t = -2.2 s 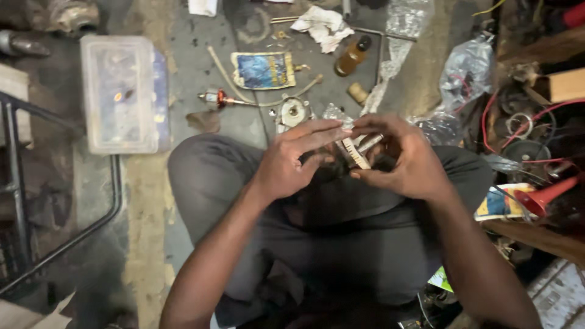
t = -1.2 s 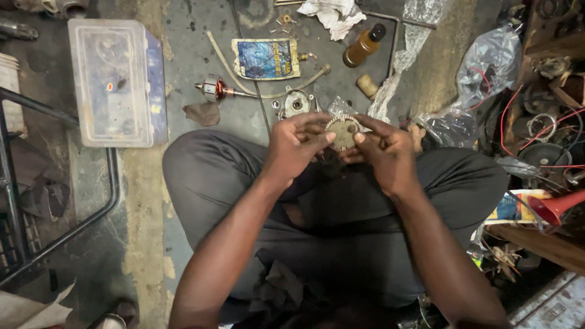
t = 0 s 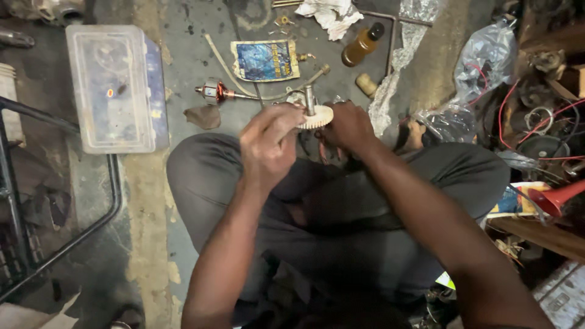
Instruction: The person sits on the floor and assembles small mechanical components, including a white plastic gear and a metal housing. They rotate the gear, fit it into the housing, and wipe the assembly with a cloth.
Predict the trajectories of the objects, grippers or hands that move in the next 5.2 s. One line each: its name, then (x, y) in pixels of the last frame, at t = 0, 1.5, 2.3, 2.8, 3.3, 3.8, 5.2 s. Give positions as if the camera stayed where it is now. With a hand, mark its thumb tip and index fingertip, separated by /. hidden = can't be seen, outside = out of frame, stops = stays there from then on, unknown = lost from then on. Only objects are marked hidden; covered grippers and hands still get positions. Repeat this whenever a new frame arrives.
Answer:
white plastic gear with metal shaft: (314, 116) (334, 149) (338, 149) (314, 120) (300, 94) (290, 93) (292, 99)
silver metal gear housing: (296, 99) (296, 99) (296, 99) (296, 99) (296, 99) (304, 111) (323, 126)
left hand: (294, 118)/(298, 113) (312, 145)/(326, 144) (313, 144)/(323, 143) (307, 126)/(302, 105) (295, 99)/(287, 85) (285, 92)/(285, 88) (288, 96)/(288, 85)
right hand: (318, 129)/(323, 117) (356, 137)/(346, 118) (359, 153)/(355, 121) (324, 129)/(323, 117) (313, 94)/(312, 98) (325, 94)/(320, 94) (305, 108)/(304, 88)

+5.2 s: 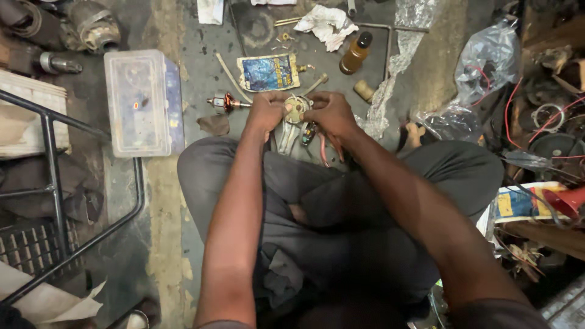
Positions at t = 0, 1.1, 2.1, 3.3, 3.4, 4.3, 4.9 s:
white plastic gear with metal shaft: (294, 110) (375, 227) (363, 137) (328, 150) (329, 155) (332, 123) (305, 116)
silver metal gear housing: (292, 122) hidden (478, 229) (333, 180) (331, 183) (333, 145) (304, 134)
left hand: (292, 107)/(292, 97) (349, 194)/(386, 185) (363, 151)/(348, 113) (325, 160)/(316, 142) (326, 161)/(318, 145) (327, 130)/(326, 122) (292, 97)/(295, 98)
right hand: (303, 116)/(304, 99) (393, 216)/(509, 210) (382, 157)/(447, 68) (339, 148)/(336, 125) (336, 153)/(327, 124) (338, 122)/(336, 88) (310, 130)/(312, 105)

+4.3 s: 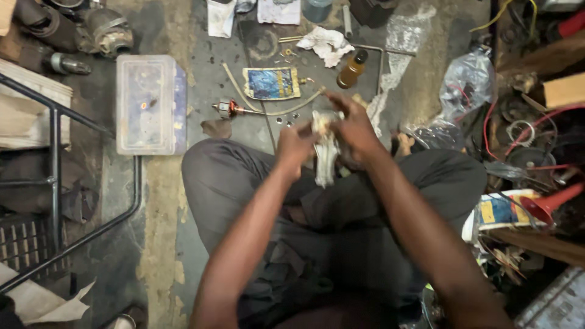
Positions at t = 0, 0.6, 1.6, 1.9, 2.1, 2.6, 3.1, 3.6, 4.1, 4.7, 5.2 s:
white plastic gear with metal shaft: (324, 129) (298, 121) (296, 133) stops
silver metal gear housing: (325, 146) (300, 134) (297, 143) stops
dark wiping cloth: (283, 267) (283, 267) (303, 202) (302, 211) (313, 196) (316, 206) (321, 193) (312, 182) (354, 178) (320, 197) (287, 220)
left hand: (321, 133)/(320, 127) (288, 101)/(291, 105) (203, 224)/(280, 174) (230, 227)/(269, 167) (224, 219)/(287, 174) (279, 202)/(273, 147) (329, 182)/(320, 163) (303, 180)/(298, 160) (363, 194)/(362, 174) (294, 171)/(293, 180) (284, 231)/(279, 192)
right hand: (330, 127)/(329, 96) (304, 130)/(307, 107) (297, 223)/(283, 213) (280, 248)/(285, 237) (298, 209)/(297, 201) (304, 210)/(299, 196) (376, 198)/(326, 178) (408, 154)/(342, 131) (417, 141)/(376, 98) (361, 150)/(353, 122) (302, 228)/(304, 216)

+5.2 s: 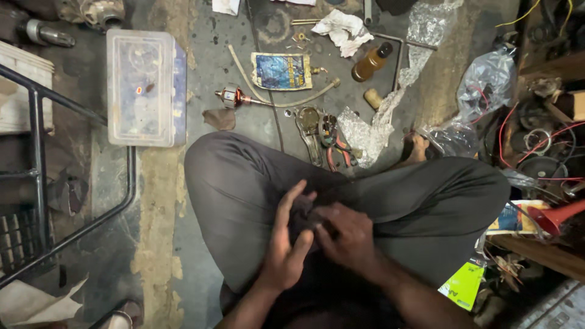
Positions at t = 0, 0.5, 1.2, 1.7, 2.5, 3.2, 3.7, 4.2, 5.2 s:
white plastic gear with metal shaft: (308, 119) (308, 119) (328, 116) hidden hidden hidden hidden hidden hidden
silver metal gear housing: (310, 132) (310, 132) (327, 130) (357, 132) (354, 133) (350, 140) (345, 151) (328, 135) (253, 36)
dark wiping cloth: (304, 218) (276, 264) (282, 289) (282, 289) hidden hidden hidden hidden hidden
left hand: (307, 233)/(298, 188) (314, 317)/(301, 290) (301, 174)/(299, 163) (334, 144)/(334, 141) (328, 147)/(328, 138) (328, 152)/(326, 144) (330, 158)/(327, 152) (312, 142)/(310, 137) (241, 52)/(239, 49)
right hand: (315, 224)/(319, 212) (326, 117)/(331, 97) (339, 117)/(347, 101) (349, 165)/(348, 157) (416, 169)/(445, 145) (398, 159)/(411, 135) (396, 43)/(398, 22) (316, 49)/(311, 44) (321, 39)/(324, 22)

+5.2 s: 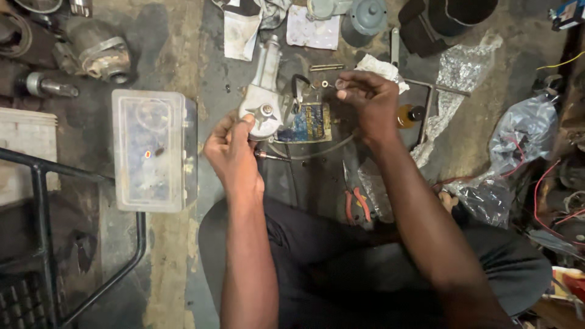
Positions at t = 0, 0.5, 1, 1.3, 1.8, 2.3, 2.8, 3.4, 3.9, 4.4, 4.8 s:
silver metal gear housing: (262, 99) (290, 99) (291, 104) (288, 110) (287, 108) (244, 96) (245, 95) (246, 96) (259, 95) (289, 104) (354, 139)
small thin metal washer: (340, 84) (305, 124) (299, 128) (300, 125) hidden hidden hidden hidden hidden hidden hidden
small metal retaining clip: hidden hidden hidden hidden hidden hidden hidden hidden (340, 104) (396, 138) (379, 177)
left hand: (248, 121)/(246, 113) (272, 128)/(265, 110) (279, 130)/(271, 111) (281, 130)/(271, 116) (272, 129)/(266, 116) (229, 124)/(228, 116) (230, 124)/(230, 116) (233, 123)/(231, 117) (248, 123)/(241, 116) (273, 129)/(271, 118) (330, 167)/(328, 151)
right hand: (339, 94)/(343, 76) (301, 141)/(304, 117) (302, 144)/(299, 117) (303, 142)/(298, 113) (315, 123)/(315, 89) (343, 92)/(339, 81) (342, 94)/(338, 84) (345, 101)/(340, 90) (340, 105)/(344, 99) (396, 145)/(399, 129) (375, 188)/(392, 166)

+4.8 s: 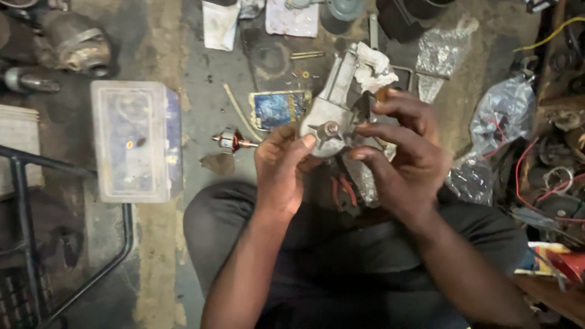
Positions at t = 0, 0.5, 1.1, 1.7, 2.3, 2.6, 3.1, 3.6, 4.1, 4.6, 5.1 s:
silver metal gear housing: (331, 112) (333, 118) (347, 119) (352, 119) (353, 119) (352, 121) (353, 120) (354, 120) (356, 118) (352, 121) (357, 121)
small metal retaining clip: (352, 143) (346, 141) (351, 152) (347, 153) hidden hidden hidden (344, 154) stops
left hand: (308, 141)/(307, 126) (320, 153)/(313, 135) (327, 155)/(322, 127) (343, 167)/(338, 135) (340, 164)/(335, 141) (344, 172)/(336, 143) (340, 162)/(335, 145) (333, 157)/(334, 144) (340, 165)/(335, 144) (337, 161)/(332, 145) (336, 161)/(336, 148)
right hand: (349, 154)/(364, 131) (345, 158)/(355, 135) (344, 160)/(343, 138) (351, 161)/(347, 135) (349, 155)/(348, 147) (347, 158)/(345, 145) (341, 165)/(347, 147) (344, 165)/(352, 150) (352, 164)/(350, 149) (340, 172)/(345, 145) (348, 166)/(353, 151)

